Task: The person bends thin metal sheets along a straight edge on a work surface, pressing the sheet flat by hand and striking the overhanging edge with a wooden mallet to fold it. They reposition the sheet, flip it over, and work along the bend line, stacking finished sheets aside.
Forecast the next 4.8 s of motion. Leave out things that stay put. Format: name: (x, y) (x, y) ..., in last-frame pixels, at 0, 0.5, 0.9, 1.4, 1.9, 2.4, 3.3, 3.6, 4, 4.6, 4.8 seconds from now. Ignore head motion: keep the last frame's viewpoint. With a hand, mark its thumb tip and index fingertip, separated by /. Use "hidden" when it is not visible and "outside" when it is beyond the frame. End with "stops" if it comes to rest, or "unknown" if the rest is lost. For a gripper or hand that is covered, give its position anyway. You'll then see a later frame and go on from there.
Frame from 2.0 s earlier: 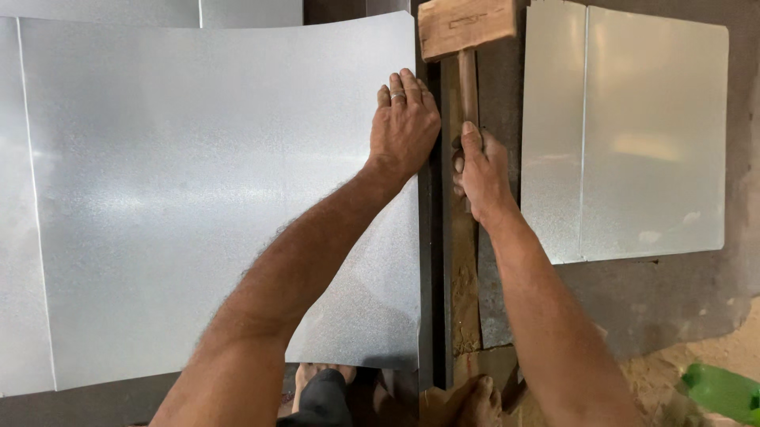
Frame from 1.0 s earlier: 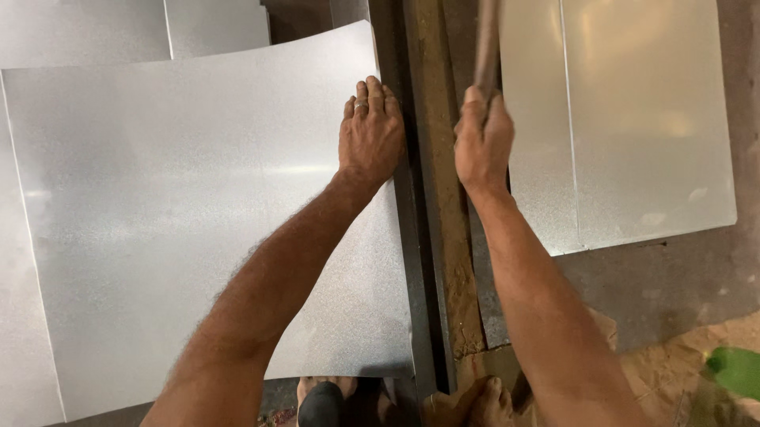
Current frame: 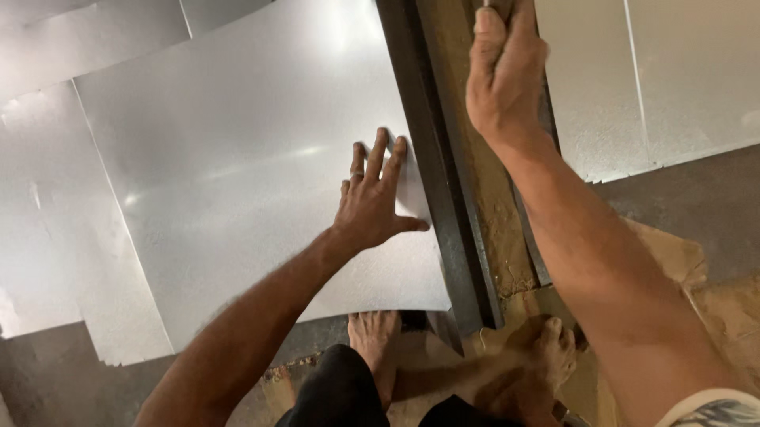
wooden mallet: (496, 6) (446, 26) (416, 85) (463, 139) (500, 212) (527, 243) (583, 53) outside outside (567, 40) (522, 23)
large creased metal sheet: (232, 184) (229, 201) (223, 194) (222, 192) (233, 195) (244, 196) (242, 188) (241, 182) stops
left hand: (426, 234)/(401, 141) (424, 222)/(400, 129) (422, 220)/(399, 129) (420, 219)/(396, 128) (414, 214)/(393, 127) (407, 212)/(388, 129) (419, 166)/(389, 82) (409, 183)/(389, 86) (410, 185)/(389, 89) stops
right hand: (478, 21)/(478, 13) (441, 76)/(455, 88) (454, 132)/(469, 145) (477, 201)/(486, 204) (490, 269)/(504, 272) (522, 318)/(529, 327) (546, 120)/(529, 123) (485, 52)/(467, 71) (475, 45)/(463, 69) (493, 94)/(473, 112) (506, 85)/(487, 111)

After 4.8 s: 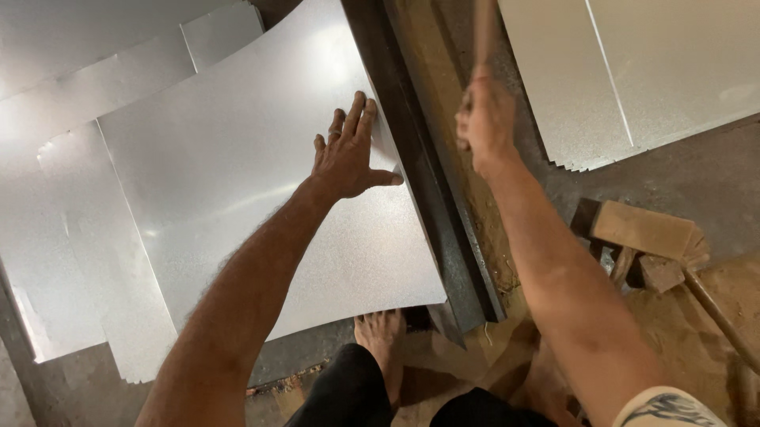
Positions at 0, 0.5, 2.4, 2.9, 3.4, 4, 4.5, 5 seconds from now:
wooden mallet: (483, 26) (421, 75) (469, 260) (539, 243) (528, 218) (503, 187) (441, 155) (529, 136)
large creased metal sheet: (243, 196) (238, 197) (292, 225) (287, 223) (288, 222) (237, 176) (245, 180) (239, 184)
left hand: (400, 186)/(371, 103) (399, 185)/(368, 102) (387, 190)/(354, 168) (382, 187)/(364, 168) (384, 187)/(379, 144) (381, 185)/(369, 118) (388, 184)/(367, 102) (388, 186)/(367, 99)
right hand: (477, 83)/(464, 110) (460, 125)/(452, 145) (502, 326)/(509, 320) (513, 298)/(503, 304) (514, 267)/(505, 288) (495, 235)/(491, 252) (475, 214)/(475, 234) (494, 162)/(484, 171)

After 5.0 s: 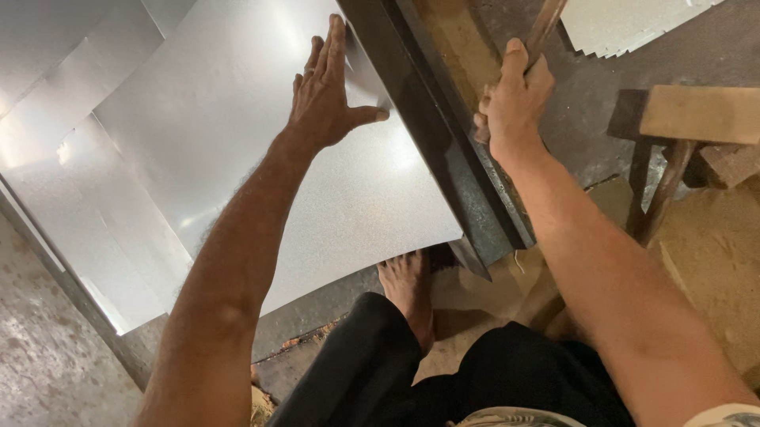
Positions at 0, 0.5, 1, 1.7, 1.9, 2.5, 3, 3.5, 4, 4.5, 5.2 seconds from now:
wooden mallet: (547, 18) (427, 8) (634, 146) (637, 157) (633, 158) stops
large creased metal sheet: (237, 148) (246, 146) (218, 178) outside outside (258, 173) stops
creased metal sheet with rounded corners: (623, 21) (623, 21) (623, 21) (623, 21) (623, 21) (623, 21) (623, 21) (623, 21) outside outside outside
left hand: (387, 118)/(340, 17) (388, 118)/(349, 26) (411, 215)/(430, 179) unknown
right hand: (502, 60)/(493, 76) (451, 100)/(465, 117) (623, 199)/(605, 214) (596, 173)/(611, 171) (567, 153)/(574, 148) (461, 197)/(463, 188) (594, 82)/(577, 89) (650, 57)/(616, 57) (681, 34)/(632, 45) (626, 53)/(625, 52) (628, 75)/(641, 60)

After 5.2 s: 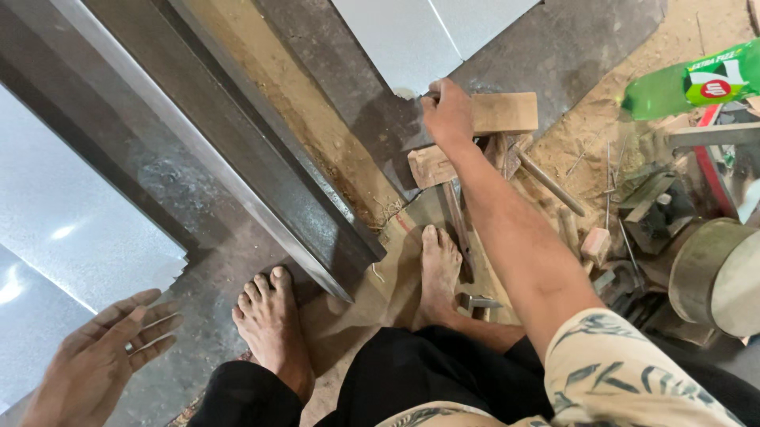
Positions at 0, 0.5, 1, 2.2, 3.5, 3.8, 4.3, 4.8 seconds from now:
creased metal sheet with rounded corners: (427, 33) (422, 30) outside (73, 220) (70, 199) (17, 230) outside outside
left hand: (134, 304)/(155, 300) (128, 320)/(147, 315) (134, 195)/(166, 197) (47, 357)/(22, 361) (102, 403)/(14, 375) (69, 412)/outside (223, 156)/(231, 121) (256, 164)/(255, 155)
right hand: (421, 100)/(427, 88) (406, 89)/(418, 66) (353, 10)/outside (366, 158)/(367, 155) unknown

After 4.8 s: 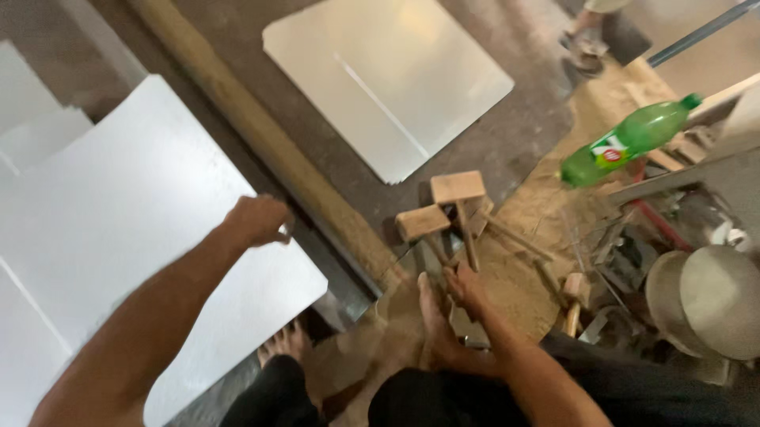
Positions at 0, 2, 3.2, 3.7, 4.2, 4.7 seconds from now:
wooden mallet: (429, 234) (365, 266) (361, 266) (366, 269) (345, 270) (415, 227)
creased metal sheet with rounded corners: (125, 243) hidden hidden hidden hidden (135, 273)
right hand: (440, 265)/(448, 273) (407, 312)/(414, 312) (404, 308)/(413, 306) (398, 311)/(407, 297) (405, 301)/(414, 299) (430, 278)/(418, 300)

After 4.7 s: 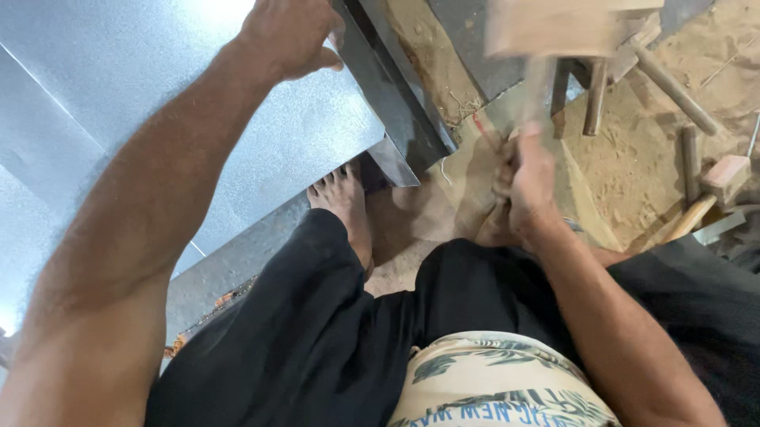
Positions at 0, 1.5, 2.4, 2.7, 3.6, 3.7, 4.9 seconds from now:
wooden mallet: (546, 47) hidden outside outside outside outside outside
creased metal sheet with rounded corners: (148, 83) (160, 26) (126, 78) (125, 74) (124, 65) (117, 63) (122, 47)
left hand: (339, 71)/(336, 45) outside outside outside outside outside (328, 38)/outside
right hand: (529, 135)/(503, 162) outside outside outside outside outside outside

